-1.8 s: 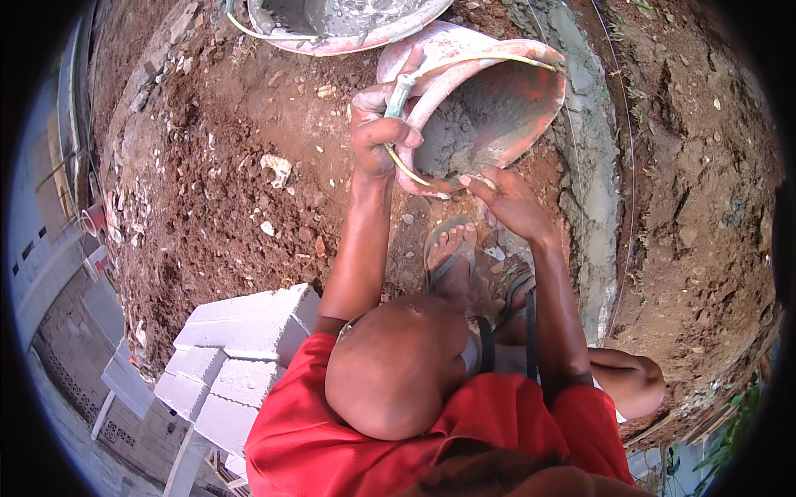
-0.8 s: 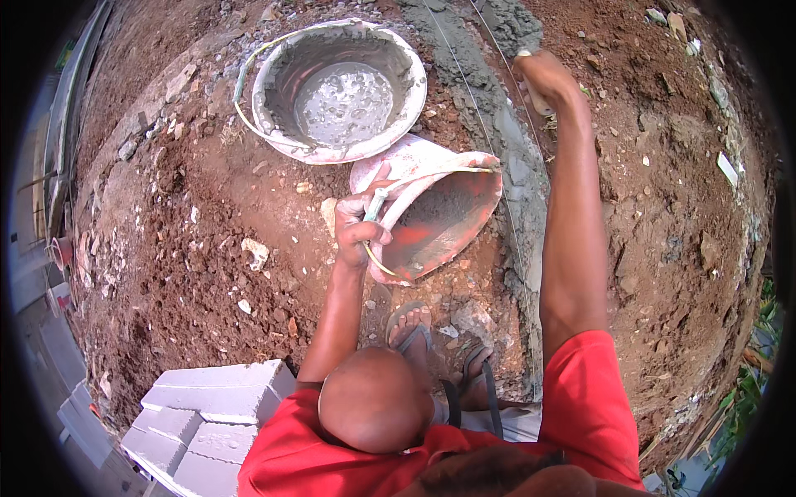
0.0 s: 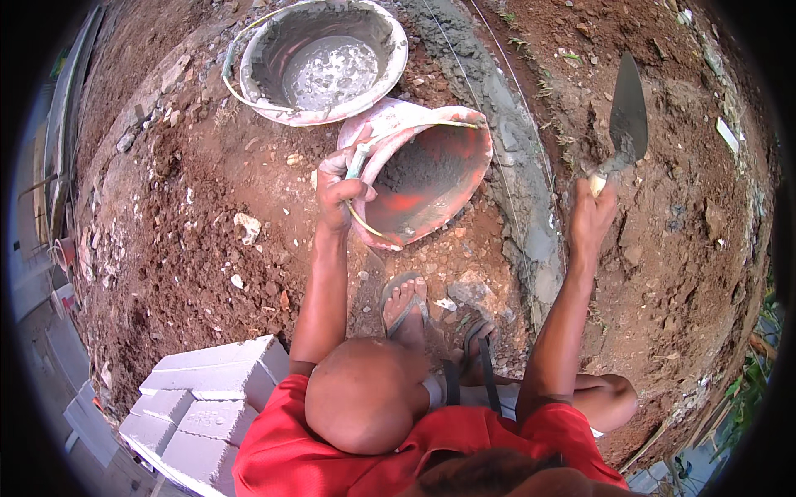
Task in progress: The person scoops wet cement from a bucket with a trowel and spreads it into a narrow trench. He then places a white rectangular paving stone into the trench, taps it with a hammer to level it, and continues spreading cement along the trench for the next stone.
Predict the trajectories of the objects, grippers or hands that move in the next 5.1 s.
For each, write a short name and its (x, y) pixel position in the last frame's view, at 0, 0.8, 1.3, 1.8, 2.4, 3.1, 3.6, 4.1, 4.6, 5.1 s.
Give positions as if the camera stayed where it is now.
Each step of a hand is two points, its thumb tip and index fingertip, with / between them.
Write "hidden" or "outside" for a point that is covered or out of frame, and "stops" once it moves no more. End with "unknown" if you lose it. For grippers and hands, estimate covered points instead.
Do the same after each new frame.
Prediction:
orange plastic bucket: (417, 171) (423, 207) (432, 219) (441, 218) (463, 206) (479, 218) (474, 212) (445, 195) (390, 175) (419, 176)
trowel with wooden handle: (624, 127) (422, 232) (466, 229) (427, 240) (450, 219) (433, 227) (454, 226) (405, 233) (524, 212) (515, 195)
left hand: (360, 190)/(377, 144) (346, 193)/(374, 147) (353, 220)/(383, 184) (385, 209)/(393, 197) (447, 164)/(455, 153) (479, 178)/(480, 178) (446, 198)/(456, 197) (373, 176)/(392, 160) (295, 184)/(302, 187) (341, 173)/(364, 138)
right hand: (586, 181)/(594, 178) (439, 269)/(449, 245) (447, 260)/(463, 241) (429, 275)/(432, 274) (439, 257)/(442, 249) (419, 259)/(414, 265) (463, 255)/(465, 260) (410, 257)/(412, 263) (521, 232)/(535, 222) (514, 225)/(516, 233)

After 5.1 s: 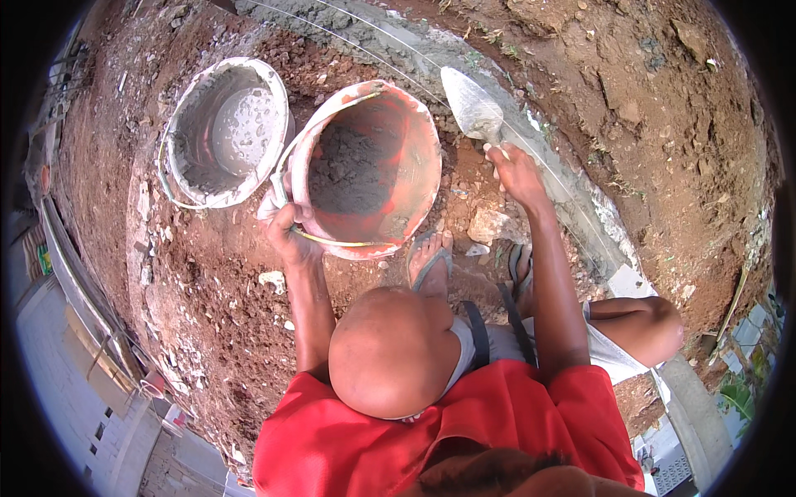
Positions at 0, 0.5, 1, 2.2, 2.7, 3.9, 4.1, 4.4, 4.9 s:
orange plastic bucket: (363, 169) (364, 166) (380, 168) (378, 162) (333, 205) (334, 202) (338, 197) (344, 187) (354, 176)
trowel with wooden handle: (479, 118) (537, 179) (387, 194) (392, 209) (421, 142) (403, 77) (434, 92) (463, 140) (392, 177)
left hand: (296, 213)/(299, 169) (278, 187)/(277, 153) (312, 189)/(328, 157) (314, 233)/(307, 180) (283, 275)/(275, 236) (295, 265)/(285, 228) (298, 256)/(287, 214) (312, 231)/(298, 186) (308, 218)/(315, 199)
right hand: (492, 148)/(502, 152) (546, 217)/(547, 215) (392, 229)/(402, 223) (397, 226)/(404, 231) (447, 183)/(451, 158) (414, 110)/(432, 99) (446, 126)/(458, 121) (497, 202)/(495, 187) (420, 205)/(420, 181)

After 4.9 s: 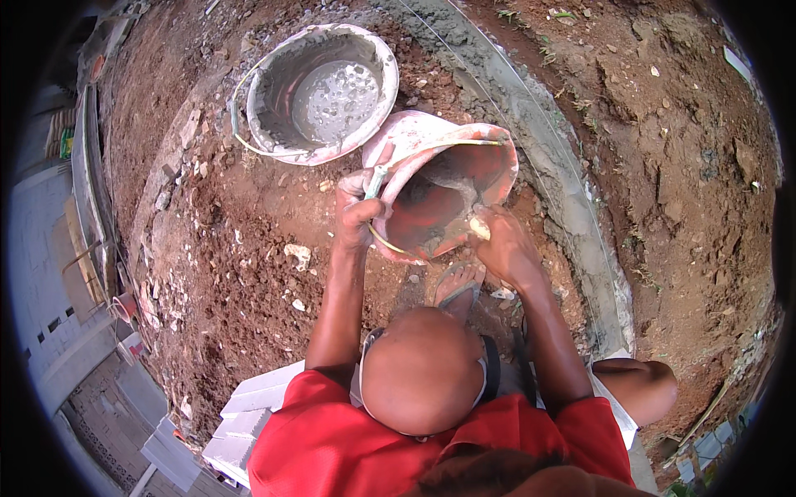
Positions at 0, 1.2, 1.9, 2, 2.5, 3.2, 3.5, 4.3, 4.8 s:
orange plastic bucket: (438, 184) (429, 188) (415, 198) (416, 196) (415, 194) (412, 183) (410, 189) (433, 187) (455, 187)
trowel with wooden handle: (460, 199) (423, 226) (496, 83) (491, 84) (503, 80) (459, 194) (471, 188) (460, 201) (442, 231)
left hand: (379, 206)/(391, 190) (356, 218)/(373, 173) (346, 238)/(346, 186) (348, 237)/(349, 184) (354, 231)/(356, 184) (424, 175)/(395, 180) (418, 173)/(389, 179) (403, 196)/(405, 195) (381, 227)/(390, 172)
right hand: (477, 233)/(484, 212) (424, 250)/(426, 253) (497, 120)/(507, 115) (493, 113)/(508, 108) (507, 85)/(509, 108) (468, 221)/(472, 190) (469, 218)/(479, 186) (449, 230)/(466, 222) (459, 254)/(448, 265)

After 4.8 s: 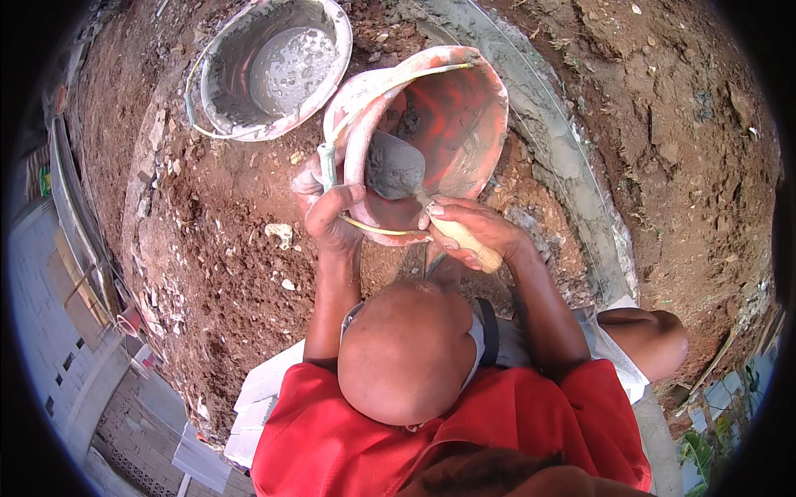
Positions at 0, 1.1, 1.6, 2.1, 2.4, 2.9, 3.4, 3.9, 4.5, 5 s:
orange plastic bucket: (420, 139) (409, 128) (416, 130) (412, 131) (415, 130) (405, 130) (390, 146) (395, 146) (432, 133) (432, 132)
trowel with wooden handle: (417, 189) (479, 129) (446, 130) (453, 150) (460, 160) (410, 173) (515, 79) (524, 95) (450, 157) (443, 157)
left hand: (345, 194)/(348, 135) (384, 141)/(368, 150) (388, 132)/(377, 139) (405, 125)/(379, 134) (411, 142)/(392, 144) (348, 172)/(349, 128) (323, 184)/(319, 135) (339, 171)/(341, 128) (376, 154)/(388, 133) (381, 143)/(395, 132)
right hand: (438, 211)/(429, 224) (510, 183)/(507, 158) (448, 183)/(451, 157) (477, 185)/(482, 167) (455, 183)/(464, 170) (445, 195)/(421, 207) (512, 113)/(521, 101) (530, 107)/(525, 125) (456, 199)/(461, 182) (464, 198)/(459, 175)

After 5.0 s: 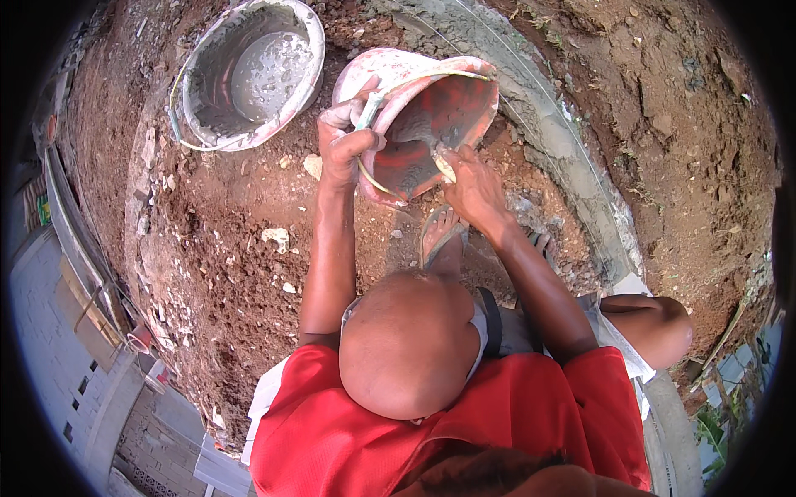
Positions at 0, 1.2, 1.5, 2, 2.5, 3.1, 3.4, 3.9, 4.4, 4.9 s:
orange plastic bucket: (417, 122) (390, 141) (396, 143) (417, 130) (413, 153) (268, 275) (210, 338) (175, 289) (156, 255) (156, 255)
trowel with wooden handle: (433, 147) (559, 138) (544, 119) (525, 111) (625, 110) (739, 170) hidden (729, 309) (637, 374) (643, 377)
left hand: (366, 137)/(380, 125) (323, 178)/(327, 138) (331, 179)/(337, 132) (378, 174)/(366, 135) (408, 208)/(386, 201) (253, 382)/(267, 370) (199, 414)/(208, 394) (195, 249)/(206, 246) (229, 128)/(213, 152) (213, 101)/(222, 110)
right hand: (458, 186)/(451, 164) (554, 164)/(562, 150) (541, 143)/(555, 131) (539, 160)/(532, 159) (649, 197)/(636, 192) (716, 253)/(713, 265) (756, 318)/(754, 314) (699, 357)/(707, 354) (603, 427)/(604, 428) (605, 424)/(604, 428)

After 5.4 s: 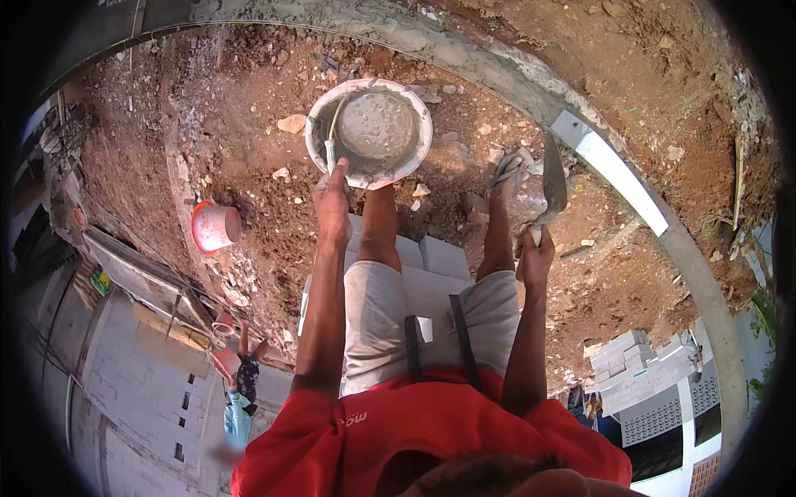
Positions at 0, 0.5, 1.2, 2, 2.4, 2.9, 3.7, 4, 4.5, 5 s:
trowel with wooden handle: (551, 189) (556, 206) (492, 150) (505, 159) (473, 139) (457, 152) (454, 145) (450, 144) (487, 98) (528, 104)
grey cement-coated bucket: (369, 132) (498, 153) (491, 144) (474, 162) (429, 153) (431, 148) (426, 141) (427, 144) (405, 143) (406, 143)
left hand: (343, 161)/(342, 180) (490, 172)/(481, 172) (443, 147)/(430, 140) (439, 182)/(435, 164) (391, 178)/(391, 168) (403, 143)/(398, 128) (386, 129)/(385, 120) (393, 130)/(392, 119) (358, 142)/(359, 136) (352, 146)/(353, 138)
right hand: (523, 233)/(524, 234) (560, 244)/(559, 235) (491, 167)/(496, 162) (520, 185)/(522, 170) (492, 159)/(495, 144) (468, 168)/(473, 157) (473, 162)/(479, 152) (472, 163)/(474, 152) (495, 116)/(500, 108) (533, 121)/(540, 111)

